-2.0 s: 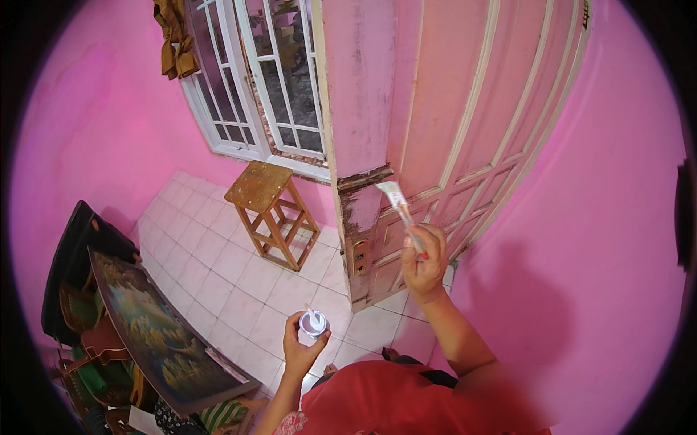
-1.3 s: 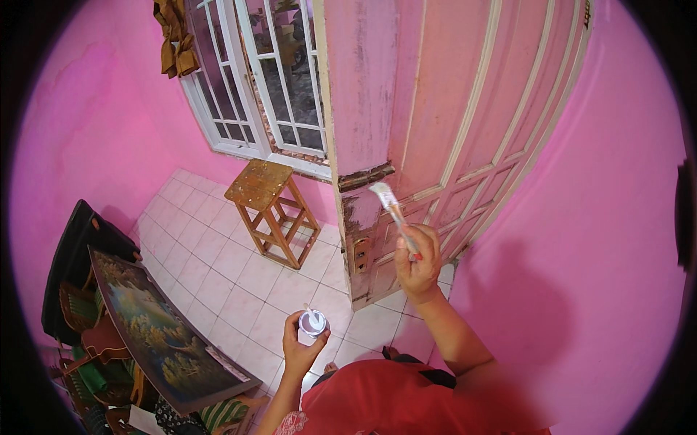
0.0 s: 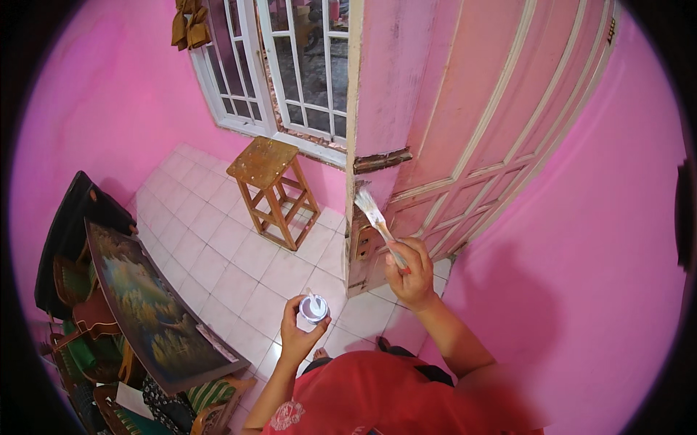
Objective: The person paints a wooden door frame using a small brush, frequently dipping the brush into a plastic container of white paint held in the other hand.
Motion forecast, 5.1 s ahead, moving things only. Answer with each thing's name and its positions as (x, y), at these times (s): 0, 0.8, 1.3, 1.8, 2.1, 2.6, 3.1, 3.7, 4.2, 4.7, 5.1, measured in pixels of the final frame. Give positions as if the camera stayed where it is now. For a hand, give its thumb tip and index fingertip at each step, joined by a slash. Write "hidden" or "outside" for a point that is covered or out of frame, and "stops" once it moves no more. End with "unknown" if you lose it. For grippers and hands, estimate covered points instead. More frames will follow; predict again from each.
small paintbrush: (381, 226) (379, 235) (382, 231) (382, 224) (394, 215) (393, 219) (393, 215) (398, 208) (390, 208) (411, 206) (381, 225)
right hand: (388, 257)/(392, 243) (383, 252)/(386, 237) (386, 246)/(388, 235) (386, 234)/(388, 224) (402, 223)/(408, 211) (401, 227)/(406, 214) (397, 231)/(403, 217) (404, 223)/(410, 208) (398, 226)/(403, 211) (416, 219)/(425, 206) (384, 239)/(386, 227)

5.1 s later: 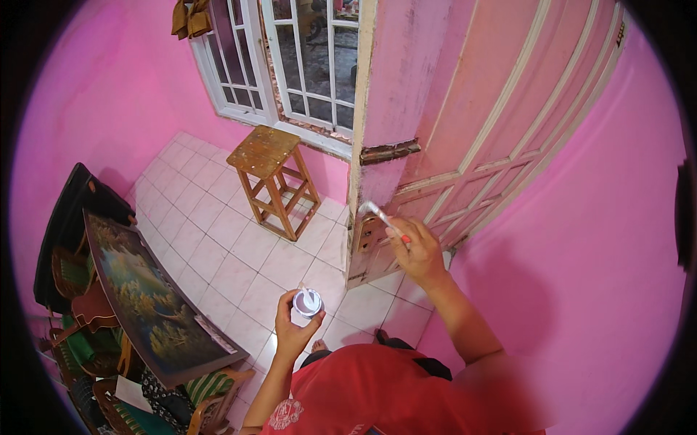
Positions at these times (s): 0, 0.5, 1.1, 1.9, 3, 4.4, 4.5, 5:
small paintbrush: (384, 219) (390, 210) (399, 208) (391, 223) (408, 225) (377, 257) (374, 257) (362, 259)
right hand: (388, 233)/(390, 220) (392, 228)/(397, 212) (403, 231)/(412, 211) (395, 241)/(398, 227) (414, 240)/(419, 226) (380, 263)/(384, 255) (377, 264)/(381, 257) (365, 271)/(365, 262)

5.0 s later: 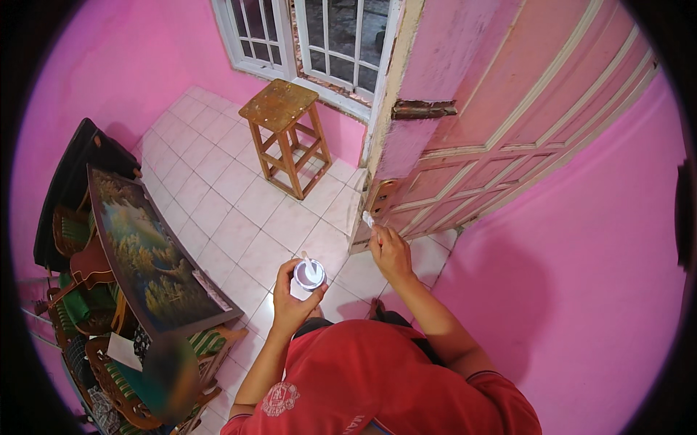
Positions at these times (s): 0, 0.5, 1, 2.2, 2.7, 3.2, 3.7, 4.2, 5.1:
small paintbrush: (372, 225) (373, 215) (379, 199) (372, 233) (373, 225) (379, 212) (388, 202) (416, 224) (395, 218)
right hand: (374, 238)/(376, 229) (373, 230)/(376, 218) (381, 217)/(384, 203) (379, 242)/(378, 244) (380, 233)/(379, 233) (385, 222)/(384, 221) (395, 214)/(392, 211) (426, 241)/(422, 235) (404, 220)/(399, 228)

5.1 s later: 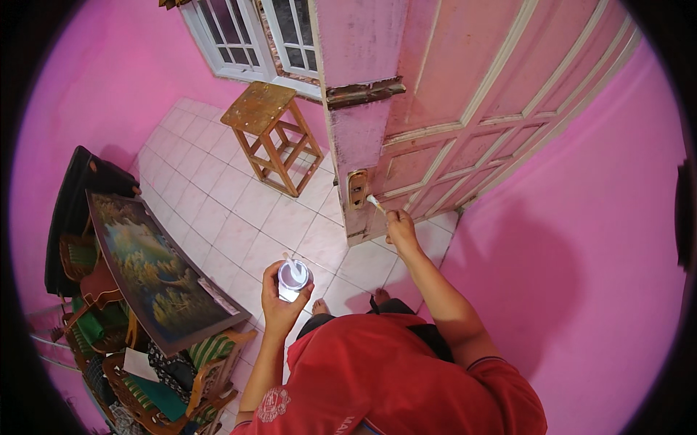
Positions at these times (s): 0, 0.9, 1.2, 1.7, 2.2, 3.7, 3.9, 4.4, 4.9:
small paintbrush: (380, 208) (394, 184) (397, 218) (381, 204) (390, 188) (387, 171) (381, 186) (398, 197) (377, 218)
right hand: (390, 210)/(386, 218) (409, 195)/(403, 199) (403, 227)/(405, 217) (386, 214)/(387, 203) (394, 203)/(396, 186) (397, 195)/(399, 176) (393, 206)/(393, 188) (409, 216)/(410, 200) (383, 230)/(384, 220)

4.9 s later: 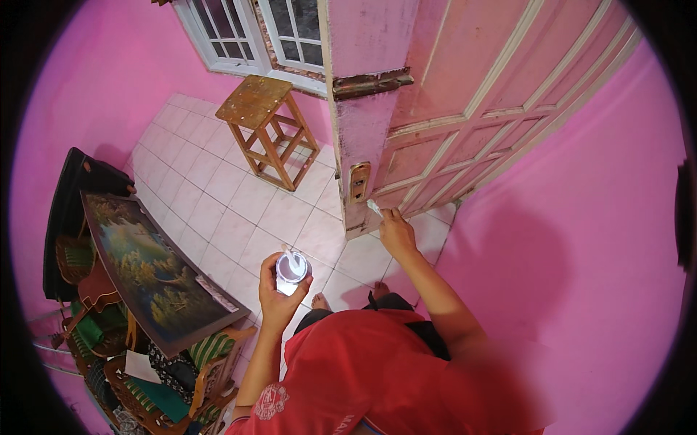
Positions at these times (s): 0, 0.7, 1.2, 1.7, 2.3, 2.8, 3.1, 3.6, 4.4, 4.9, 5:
small paintbrush: (378, 211) (386, 213) (379, 200) (380, 221) (352, 215) (351, 207) (352, 200) (351, 226) (309, 269) (321, 261) (329, 254)
small plastic paint container: (291, 271) (292, 269) (292, 270) (294, 270) (280, 280) (284, 274) (286, 274) (282, 274) (298, 263) stops
left hand: (309, 279)/(284, 256) (311, 277)/(286, 255) (310, 279)/(284, 256) (312, 279)/(287, 256) (299, 287)/(273, 266) (303, 283)/(277, 261) (303, 282)/(278, 260) (300, 281)/(274, 259) (315, 272)/(292, 246) unknown
right hand: (384, 223)/(385, 213) (391, 226)/(392, 214) (384, 213)/(386, 201) (388, 233)/(389, 223) (356, 230)/(356, 222) (354, 224)/(355, 215) (357, 220)/(359, 208) (357, 238)/(360, 228) (330, 281)/(320, 268) (339, 269)/(331, 255) (348, 259)/(340, 246)

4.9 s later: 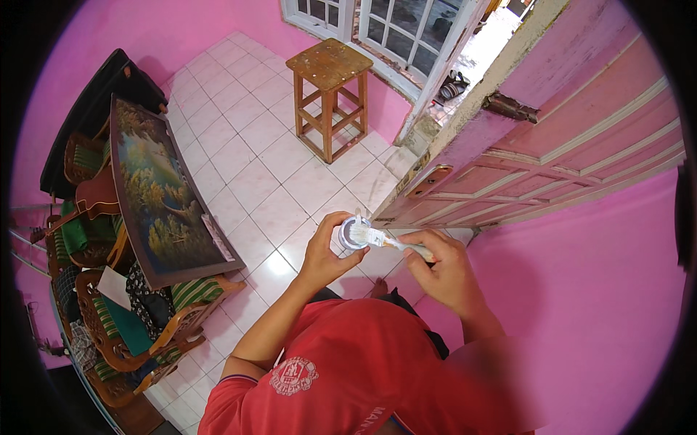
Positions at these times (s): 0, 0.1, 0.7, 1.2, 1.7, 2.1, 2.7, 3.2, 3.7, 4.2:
small paintbrush: (392, 243) (398, 239) (410, 236) (408, 222) (405, 215) (414, 205) (399, 212) (422, 197) (421, 227) (424, 205)
small plastic paint container: (352, 235) (352, 234) (354, 231) (333, 234) (330, 237) (335, 237) (328, 239) (333, 239) (334, 240) (336, 245)
right hand: (408, 256)/(404, 240) (415, 249)/(411, 235) (435, 247)/(425, 241) (415, 230)/(412, 234) (410, 220)/(410, 224) (419, 214)/(419, 215) (404, 220)/(404, 222) (427, 211)/(426, 213) (426, 233)/(425, 235) (430, 213)/(429, 215)

